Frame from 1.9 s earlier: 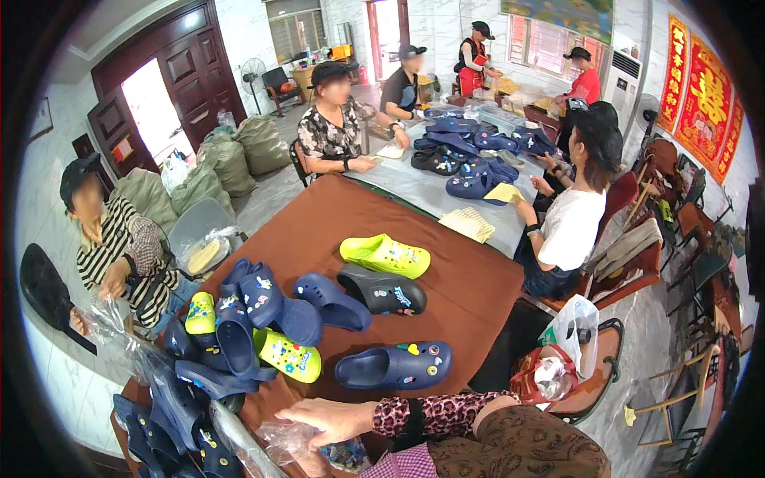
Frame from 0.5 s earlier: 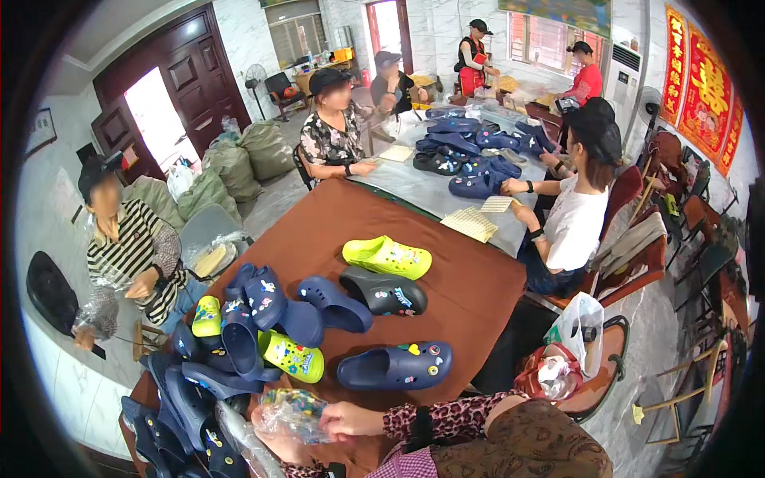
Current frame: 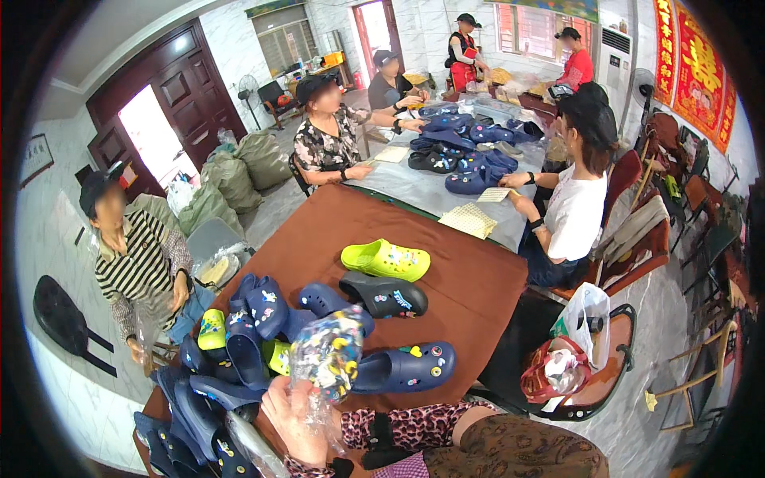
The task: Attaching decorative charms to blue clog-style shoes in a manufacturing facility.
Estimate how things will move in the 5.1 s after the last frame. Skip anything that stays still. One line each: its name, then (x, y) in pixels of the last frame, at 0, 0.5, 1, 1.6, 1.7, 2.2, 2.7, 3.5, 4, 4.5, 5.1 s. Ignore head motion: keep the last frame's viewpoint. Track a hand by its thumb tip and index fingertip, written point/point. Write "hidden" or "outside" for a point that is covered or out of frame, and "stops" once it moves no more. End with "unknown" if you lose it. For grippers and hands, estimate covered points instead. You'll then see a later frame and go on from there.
clear plastic bag of colorful charms: (327, 356) (370, 366) (349, 396) (350, 442) (353, 464) (357, 449) (341, 441) (324, 425) stops
left hand: (315, 402)/(307, 389) (353, 407)/(335, 397) (323, 417)/(311, 408) (328, 459)/(319, 450) (335, 455)/(328, 448) (322, 458)/(321, 452) unknown
right hand: (292, 400)/(280, 393) (319, 387)/(302, 374) (334, 465)/(322, 465) (317, 453)/(306, 448) (330, 459)/(327, 458) (326, 460)/(327, 455) (332, 465)/(316, 451) (325, 439)/(322, 432) (329, 429)/(331, 424) (330, 424)/(328, 415) (329, 436)/(331, 432)

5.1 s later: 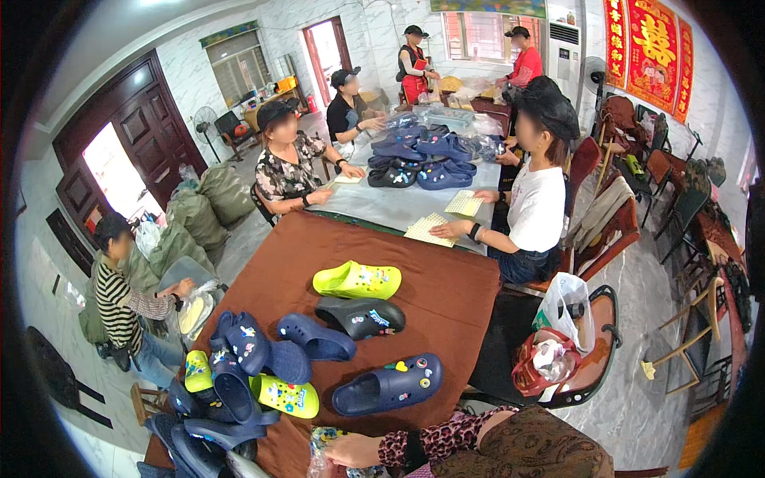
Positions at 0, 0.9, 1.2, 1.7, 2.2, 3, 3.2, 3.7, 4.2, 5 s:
clear plastic bag of colorful charms: (327, 452) (332, 448) (331, 446) (331, 445) (326, 449) outside outside hidden hidden hidden
left hand: (322, 456)/(329, 449) (336, 463)/(328, 454) (344, 461)/(335, 452) (351, 451)/(343, 442) (361, 448)/(350, 441) outside outside (236, 455)/(231, 448) outside (335, 445)/(340, 439)
right hand: (334, 462)/(334, 458) (339, 457)/(340, 452) (337, 455)/(344, 453) (329, 465)/(340, 469) (345, 464)/(346, 465) (353, 454)/(362, 453) (369, 450)/(368, 442) (391, 466)/(363, 452) (383, 467)/(355, 455) (446, 286)/(436, 285)

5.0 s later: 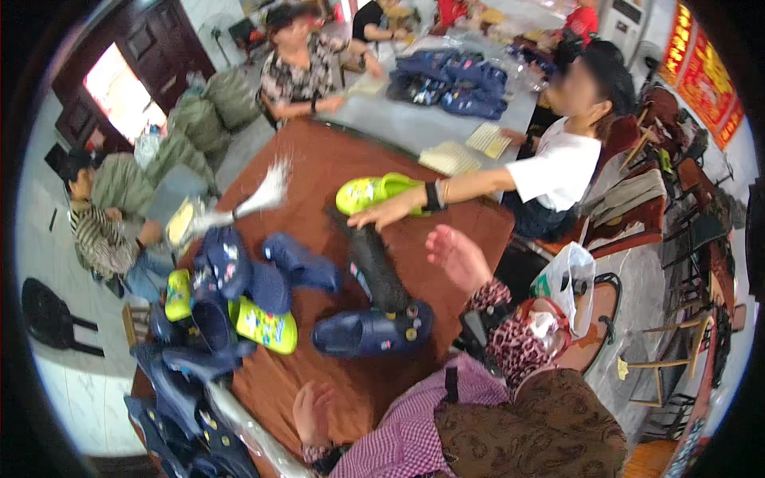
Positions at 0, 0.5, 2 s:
navy clog with round and heart charms: (373, 331) (370, 335) (346, 341)
left hand: (307, 389)/(314, 382) (361, 360)/(343, 344) (324, 382)/(327, 376)
right hand: (453, 233)/(441, 229) (419, 306)/(415, 305) (318, 299)/(305, 275)

